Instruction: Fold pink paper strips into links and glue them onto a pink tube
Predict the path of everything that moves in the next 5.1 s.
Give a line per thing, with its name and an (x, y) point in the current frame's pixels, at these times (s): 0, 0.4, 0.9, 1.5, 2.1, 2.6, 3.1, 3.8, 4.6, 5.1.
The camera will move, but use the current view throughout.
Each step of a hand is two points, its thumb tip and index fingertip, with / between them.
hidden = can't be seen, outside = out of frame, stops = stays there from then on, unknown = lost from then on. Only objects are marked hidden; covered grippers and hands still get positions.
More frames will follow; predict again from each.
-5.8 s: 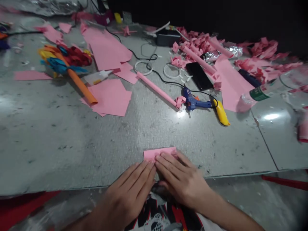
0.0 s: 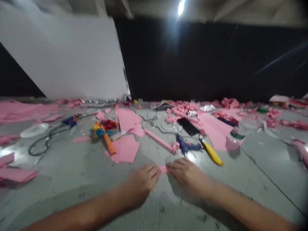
folded pink paper strip: (163, 169) (161, 168) (162, 169) (165, 168) (164, 168) (164, 167) (165, 169) (165, 173) (165, 177) (166, 176)
left hand: (156, 179)/(159, 177) (160, 182)/(162, 176) (158, 183)/(157, 181) (155, 175)/(155, 175) (158, 170)/(158, 172) (158, 166)/(159, 167) (161, 171)/(160, 170) (162, 174)/(159, 178) (161, 176)/(158, 182) (161, 177)/(160, 179)
right hand: (175, 176)/(165, 172) (171, 183)/(162, 172) (172, 184)/(164, 170) (180, 175)/(172, 172) (174, 169)/(171, 171) (170, 166)/(168, 165) (173, 169)/(173, 171) (173, 173)/(168, 177) (170, 179)/(168, 177) (177, 176)/(172, 178)

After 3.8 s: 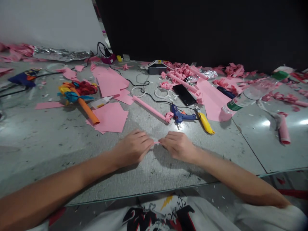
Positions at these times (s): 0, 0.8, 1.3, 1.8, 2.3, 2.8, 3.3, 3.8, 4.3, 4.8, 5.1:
folded pink paper strip: (156, 142) (156, 146) (157, 145) (157, 149) (156, 148) (164, 145) (167, 144) (166, 141) (164, 139) (161, 136) (160, 136)
left hand: (153, 143)/(150, 146) (151, 145)/(148, 150) (152, 146)/(151, 147) (154, 149)/(149, 153) (158, 148)/(150, 153) (162, 133)/(153, 141) (159, 136)/(153, 144) (160, 135)/(160, 138) (160, 133)/(159, 136) (160, 136)/(162, 137) (161, 134)/(159, 138)
right hand: (164, 142)/(159, 145) (161, 148)/(158, 145) (168, 145)/(162, 147) (162, 151)/(159, 152) (162, 149)/(158, 149) (160, 142)/(158, 148) (161, 145)/(161, 152) (161, 139)/(160, 147) stops

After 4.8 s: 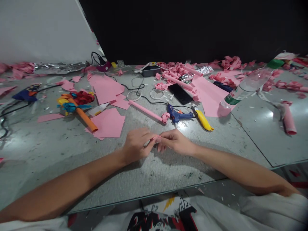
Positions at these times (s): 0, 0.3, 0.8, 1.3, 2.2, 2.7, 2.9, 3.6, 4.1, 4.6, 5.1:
folded pink paper strip: (157, 139) (156, 138) (157, 140) (156, 138) (155, 139) (154, 133) (152, 139) (151, 136) (150, 135) (150, 134) (152, 131)
left hand: (156, 138)/(158, 139) (157, 136)/(156, 141) (159, 141)/(161, 142) (158, 138)/(158, 140) (158, 139)/(160, 138) (156, 133)/(155, 136) (156, 134)/(159, 135) (156, 134)/(158, 137) (157, 135)/(155, 143) (158, 141)/(151, 151) (157, 132)/(154, 139)
right hand: (156, 140)/(156, 148) (156, 140)/(156, 148) (155, 144)/(155, 151) (156, 141)/(155, 149) (156, 142)/(153, 150) (155, 138)/(156, 147) (155, 140)/(156, 149) (157, 140)/(159, 148) (157, 144)/(159, 149) (160, 148)/(155, 148) (161, 143)/(159, 146)

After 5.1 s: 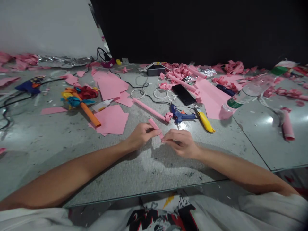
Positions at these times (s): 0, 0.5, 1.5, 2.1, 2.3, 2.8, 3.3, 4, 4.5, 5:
folded pink paper strip: (156, 129) (158, 133) (163, 134) (165, 142) (168, 144) (165, 143) (165, 137) (166, 136) (164, 140) (160, 139)
left hand: (161, 130)/(157, 138) (158, 122)/(152, 132) (161, 132)/(157, 138) (160, 133)/(159, 135) (159, 137)/(167, 136) (160, 135)/(168, 130) (153, 124)/(159, 119) (158, 127)/(155, 130) (162, 135)/(156, 142) (162, 139)/(154, 145)
right hand: (165, 141)/(162, 144) (163, 145)/(161, 148) (168, 134)/(165, 141) (161, 136)/(161, 140) (161, 139)/(164, 144) (160, 140)/(161, 148) (162, 135)/(162, 141) (163, 134)/(162, 138) (161, 138)/(162, 146) (160, 142)/(164, 148)

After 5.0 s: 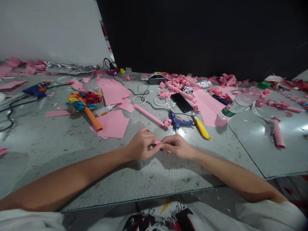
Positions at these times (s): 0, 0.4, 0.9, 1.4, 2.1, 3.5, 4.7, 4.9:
folded pink paper strip: (159, 144) (157, 144) (169, 130) (186, 122) (181, 121) (179, 125) (175, 122) (176, 121)
pink paper tube with links: (151, 116) (151, 116) (151, 116) (150, 116) (153, 113) (158, 121) (155, 120) (155, 119)
left hand: (160, 144)/(153, 150) (158, 141)/(152, 147) (160, 138)/(157, 137) (172, 121)/(171, 122) (169, 117)/(164, 117) (176, 124)/(174, 122) (172, 123)/(176, 118) (172, 123)/(176, 118)
right hand: (159, 146)/(162, 153) (159, 144)/(162, 152) (167, 131)/(165, 134) (185, 117)/(181, 118) (187, 118)/(185, 122) (183, 120)/(185, 111) (176, 123)/(176, 121) (177, 123)/(177, 121)

